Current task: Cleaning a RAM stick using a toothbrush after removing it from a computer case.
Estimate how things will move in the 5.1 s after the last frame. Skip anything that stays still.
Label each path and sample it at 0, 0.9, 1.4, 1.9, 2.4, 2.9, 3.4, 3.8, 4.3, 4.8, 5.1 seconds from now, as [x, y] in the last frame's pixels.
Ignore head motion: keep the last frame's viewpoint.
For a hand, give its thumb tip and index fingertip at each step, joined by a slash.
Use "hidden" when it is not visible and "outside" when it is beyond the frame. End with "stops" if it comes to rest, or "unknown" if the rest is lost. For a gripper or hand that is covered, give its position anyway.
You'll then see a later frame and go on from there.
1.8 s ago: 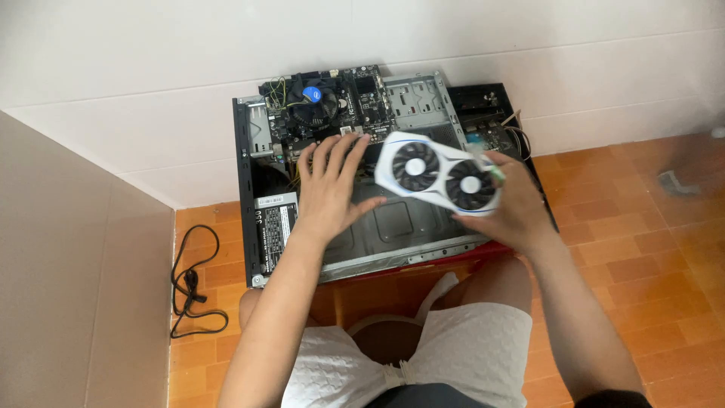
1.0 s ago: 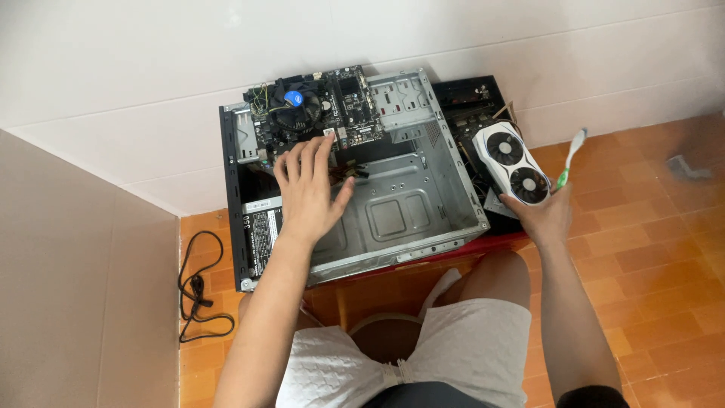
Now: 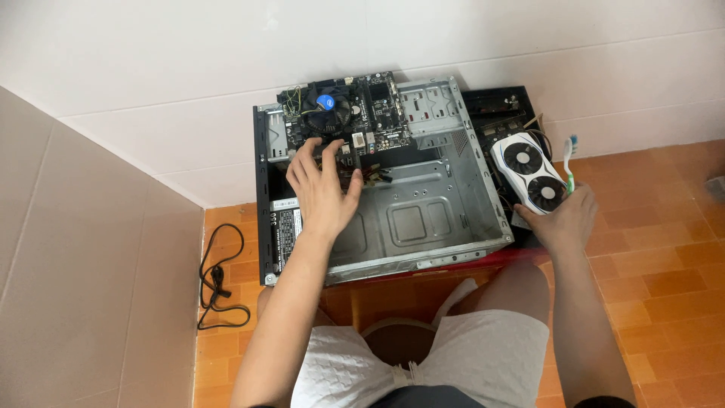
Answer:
green and white toothbrush: [570, 175] [608, 208] [652, 235] [660, 255] [661, 256] [648, 247] [640, 235] [611, 188] [456, 140] [430, 194] [445, 195]
black motherboard with CPU fan: [343, 117] [343, 117] [343, 117] [345, 116] [346, 114] [346, 112] [352, 119] [371, 137] [386, 172] stops
green RAM stick: hidden hidden hidden hidden hidden hidden hidden [363, 118] [389, 173] [386, 170] [392, 166]
left hand: [355, 171]/[339, 144] [293, 141]/[282, 137] [299, 125]/[289, 130] [294, 115]/[276, 113] [310, 89]/[270, 112] [314, 95]/[281, 106] [327, 107]/[292, 101] [350, 153]/[309, 116] [364, 210]/[329, 163] [364, 203]/[324, 156] [362, 199]/[320, 154]
right hand: [518, 207]/[571, 187] [544, 213]/[608, 208] [582, 231]/[648, 239] [594, 247]/[648, 258] [596, 248]/[642, 261] [589, 240]/[629, 250] [584, 232]/[621, 226] [549, 185]/[565, 193] [423, 180]/[454, 159] [414, 173]/[435, 186] [425, 165]/[446, 185]

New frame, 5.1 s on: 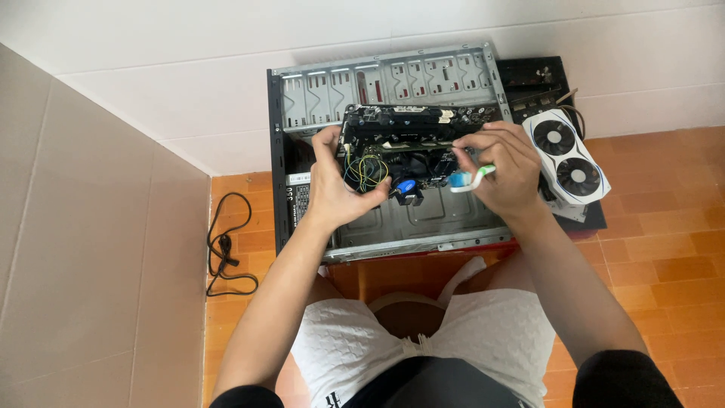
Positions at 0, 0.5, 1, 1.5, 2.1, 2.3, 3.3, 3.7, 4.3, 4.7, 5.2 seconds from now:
green and white toothbrush: [476, 179] [531, 148] [520, 129] [518, 126] [513, 122] [510, 123] [492, 125] [491, 122] [496, 128] [488, 141] [508, 127]
black motherboard with CPU fan: [412, 147] [366, 123] [354, 114] [355, 109] [357, 105] [359, 106] [366, 104] stops
green RAM stick: [419, 145] [457, 113] [447, 111] [451, 110] [447, 114] [446, 119] [435, 128] [434, 125] [435, 132] [424, 142] [438, 125]
left hand: [384, 180]/[341, 129] [337, 135]/[295, 128] [325, 99]/[282, 106] [327, 87]/[289, 101] [324, 79]/[297, 90] [323, 79]/[298, 94] [595, 195]/[609, 56] unknown
right hand: [455, 146]/[479, 169] [481, 131]/[506, 162] [476, 139]/[500, 153] [476, 140]/[503, 154] [475, 142]/[500, 153] [474, 143]/[498, 153] [468, 147]/[481, 148] [469, 146]/[490, 154] [468, 150]/[490, 158] [461, 161]/[480, 166] [473, 138]/[494, 157]

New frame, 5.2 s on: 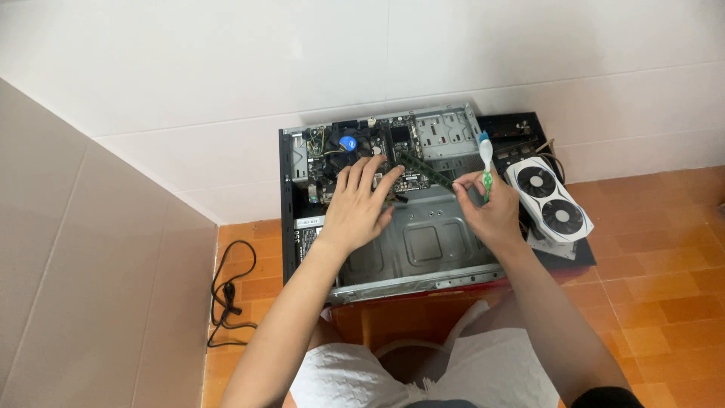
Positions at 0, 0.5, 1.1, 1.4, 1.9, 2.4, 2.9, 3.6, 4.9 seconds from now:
green and white toothbrush: [487, 172] [498, 176] [459, 187] [442, 206] [429, 223] [429, 221] [430, 220] [436, 212] [431, 218]
green RAM stick: [427, 172] [429, 193] [418, 228] [407, 219] [396, 214] [396, 214] [397, 219] [394, 215] [386, 214]
left hand: [388, 208]/[400, 169] [406, 212]/[414, 171] [402, 239]/[406, 219] [395, 241]/[393, 221] [392, 231]/[383, 217] [392, 236]/[382, 217] [390, 239]/[387, 220] [386, 233]/[384, 217] [392, 215]/[387, 219]
right hand: [458, 183]/[478, 199] [458, 201]/[483, 206] [442, 223]/[460, 217] [438, 229]/[460, 231] [436, 223]/[454, 247] [438, 223]/[448, 246] [439, 223]/[450, 246] [444, 216]/[462, 245] [439, 219]/[460, 248]

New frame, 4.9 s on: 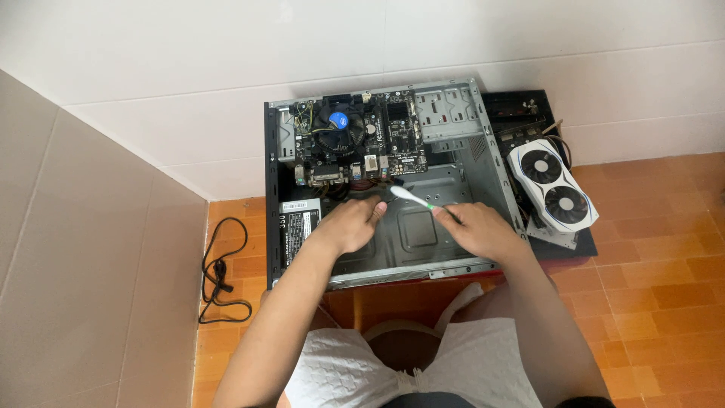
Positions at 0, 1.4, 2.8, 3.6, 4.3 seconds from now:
left hand: [385, 202]/[381, 205] [387, 218]/[378, 199] stops

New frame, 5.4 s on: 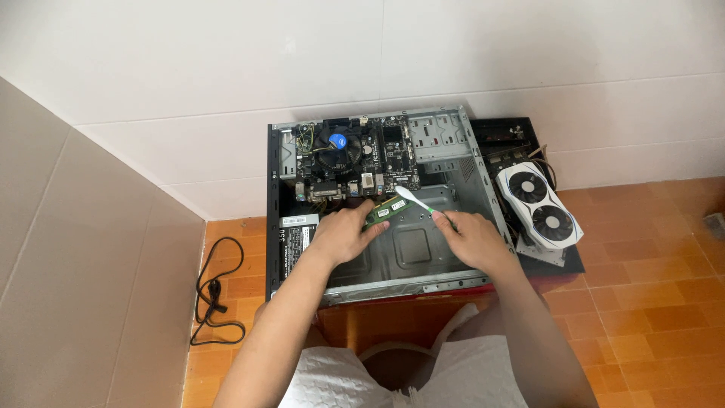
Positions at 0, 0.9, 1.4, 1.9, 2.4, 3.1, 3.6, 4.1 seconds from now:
left hand: [386, 225]/[372, 219] [382, 207]/[377, 225] [384, 237]/[377, 225] [386, 226]/[374, 219] [377, 210]/[375, 206] [386, 227]/[379, 219] [379, 221]/[373, 219] [384, 226]/[376, 221]

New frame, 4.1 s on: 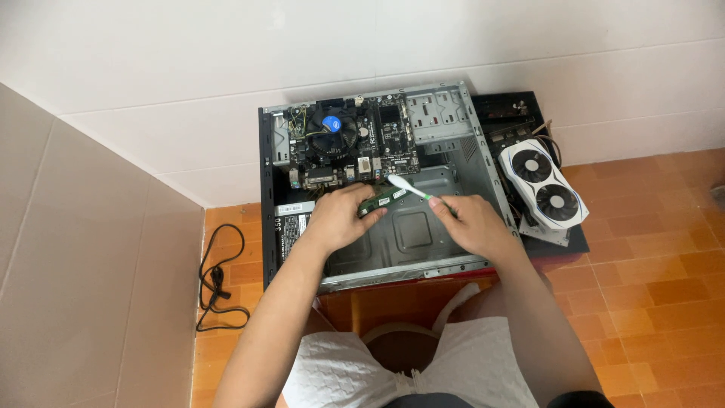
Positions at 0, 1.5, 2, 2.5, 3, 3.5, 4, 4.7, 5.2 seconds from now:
green and white toothbrush: [426, 196] [429, 195] [432, 189] [438, 196] [429, 211] [433, 211] [435, 207] [426, 199] [430, 193]
green RAM stick: [382, 199] [380, 187] [380, 180] [395, 215] [397, 222] [399, 217] [399, 219] [394, 192] [386, 187]
left hand: [383, 212]/[375, 207] [376, 212]/[367, 203] [370, 192]/[366, 201] [388, 222]/[380, 220] [394, 233]/[390, 223] [391, 226]/[389, 216] [400, 240]/[399, 209] [380, 220]/[381, 194] [376, 210]/[375, 187]
right hand: [433, 198]/[454, 230] [435, 197]/[450, 228] [438, 190]/[455, 226] [429, 212]/[432, 206] [425, 227]/[421, 219] [425, 225]/[420, 216] [427, 216]/[441, 230] [428, 208]/[445, 226] [436, 198]/[447, 230]

